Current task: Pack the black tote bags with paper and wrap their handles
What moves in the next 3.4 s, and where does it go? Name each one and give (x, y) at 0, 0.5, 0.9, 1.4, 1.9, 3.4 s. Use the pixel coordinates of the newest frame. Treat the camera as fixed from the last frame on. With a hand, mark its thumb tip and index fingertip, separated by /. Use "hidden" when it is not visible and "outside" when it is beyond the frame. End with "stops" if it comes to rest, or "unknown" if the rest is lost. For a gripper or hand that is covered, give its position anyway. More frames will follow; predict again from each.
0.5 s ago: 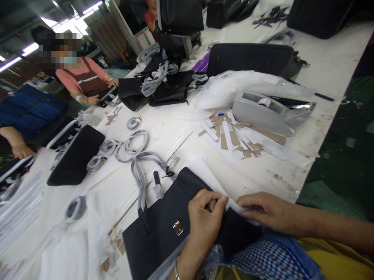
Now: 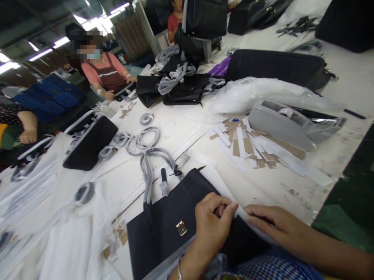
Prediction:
black tote bag with gold clasp: (187, 232) (186, 234) (184, 232) (198, 247) (223, 250) (192, 259)
white foam padding strip: (228, 194) (235, 204) (234, 203) (252, 218) (237, 214) (212, 195)
left hand: (233, 204)/(235, 211) (234, 206)/(236, 213) (224, 198)/(230, 207) (231, 200)/(232, 189) (232, 206)/(232, 191) outside/(119, 279)
right hand: (246, 219)/(245, 228) (242, 199)/(244, 206) (212, 193)/(220, 195) (263, 224)/(251, 213) (255, 220)/(242, 223) (209, 194)/(202, 181)

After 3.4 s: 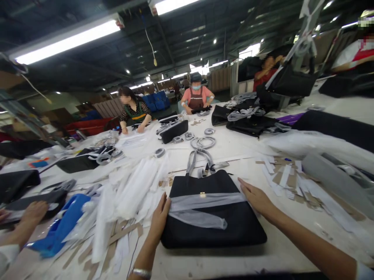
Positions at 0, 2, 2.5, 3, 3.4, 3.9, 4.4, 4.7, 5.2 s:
black tote bag with gold clasp: (210, 212) hidden (209, 194) (204, 208) (204, 208) (219, 202) (208, 191) (205, 188) (208, 192)
white foam padding strip: hidden hidden outside outside (200, 226) (187, 150) (181, 168) (178, 174) (178, 174)
left hand: (170, 198)/(168, 193) outside outside (136, 258)/(136, 246) (173, 206)/(173, 191) (187, 207)/(183, 192) (184, 205)/(183, 191) (184, 204)/(182, 190) (181, 192)/(182, 190)

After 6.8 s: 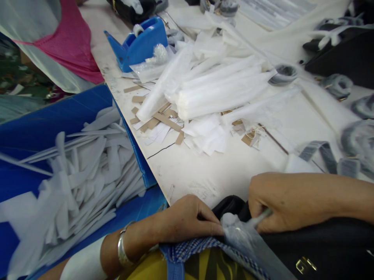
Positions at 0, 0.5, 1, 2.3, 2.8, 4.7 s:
black tote bag with gold clasp: (304, 253) (304, 259) (302, 255) (288, 239) (290, 240) outside
white foam padding strip: (254, 222) (247, 215) (245, 212) (253, 210) (251, 207) hidden
left hand: (227, 234)/(226, 236) (226, 229)/(222, 230) (202, 222)/(202, 221) (196, 211)/(202, 220) (217, 214)/(219, 198) outside
right hand: (262, 225)/(279, 223) (245, 227)/(268, 230) unknown

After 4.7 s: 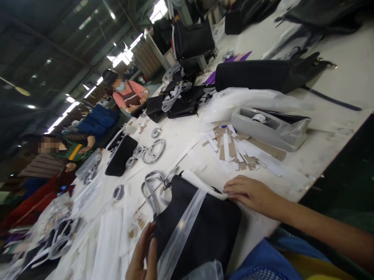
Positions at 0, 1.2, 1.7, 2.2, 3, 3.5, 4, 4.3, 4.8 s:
black tote bag with gold clasp: (196, 233) (193, 222) (192, 222) (189, 217) (186, 212) (186, 213) (183, 216) (184, 218) (191, 247)
white foam padding strip: (205, 186) (199, 185) (199, 185) (194, 181) (195, 186) (194, 186) (191, 185) (193, 187) (204, 208)
left hand: (160, 234)/(158, 218) (200, 209)/(202, 194) (200, 207)/(203, 193) (185, 199)/(192, 186) (191, 183)/(190, 190) (192, 181)/(189, 191) (187, 180)/(188, 183) (190, 179)/(187, 187) (202, 185)/(205, 182)
right hand: (230, 195)/(223, 193) (187, 180)/(196, 182) (185, 180)/(193, 181) (218, 189)/(216, 194) (214, 201)/(208, 192) (211, 200)/(209, 189) (210, 198)/(209, 188) (212, 197)/(213, 191) (221, 224)/(222, 213)

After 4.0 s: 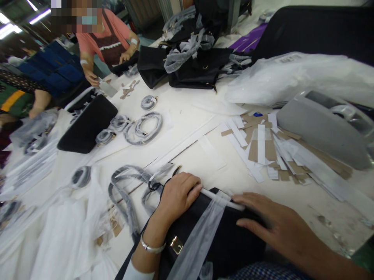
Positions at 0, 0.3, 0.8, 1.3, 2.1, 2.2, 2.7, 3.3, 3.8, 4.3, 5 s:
black tote bag with gold clasp: (196, 245) (195, 243) outside outside (207, 273) (206, 276) outside (197, 248) (190, 247) (184, 238) outside
white foam padding strip: (213, 196) (215, 197) (232, 227) (219, 209) stops
left hand: (203, 185)/(200, 186) (205, 181)/(197, 190) (225, 194)/(224, 188) (184, 278)/(184, 239) (161, 244)/(164, 233) (165, 250)/(168, 239) (123, 233)/(142, 214) (148, 170)/(142, 166) (130, 166)/(128, 165) (141, 154)/(141, 154) (85, 185)/(97, 181)
right hand: (240, 219)/(235, 200) (241, 216)/(238, 205) (265, 269)/(257, 243) outside (156, 204)/(166, 200) (157, 203)/(166, 198) (179, 242)/(166, 258) (178, 222)/(173, 228) (182, 218)/(170, 224) (183, 218)/(169, 224) (158, 182)/(151, 150)

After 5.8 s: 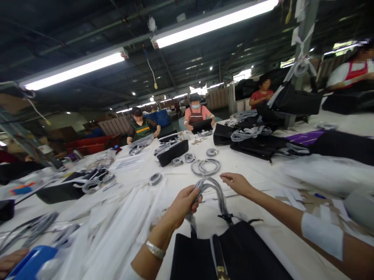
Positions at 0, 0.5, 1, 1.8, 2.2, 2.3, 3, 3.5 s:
black tote bag with gold clasp: (225, 258) (204, 217) (204, 211) (214, 270) outside outside outside outside
coiled wrapped shoulder strap: (177, 162) (177, 162) (177, 167) (202, 199) (210, 212) (209, 214) (219, 234) (222, 239)
left hand: (202, 186)/(200, 194) (190, 182)/(193, 190) (199, 190)/(204, 196) (202, 200)/(200, 188) unknown
right hand: (222, 177)/(219, 177) (185, 165)/(184, 161) (177, 170)/(178, 168) (211, 200)/(204, 197) (211, 202)/(212, 204) (211, 211)/(211, 211) (219, 230)/(208, 224) (223, 231)/(213, 230)

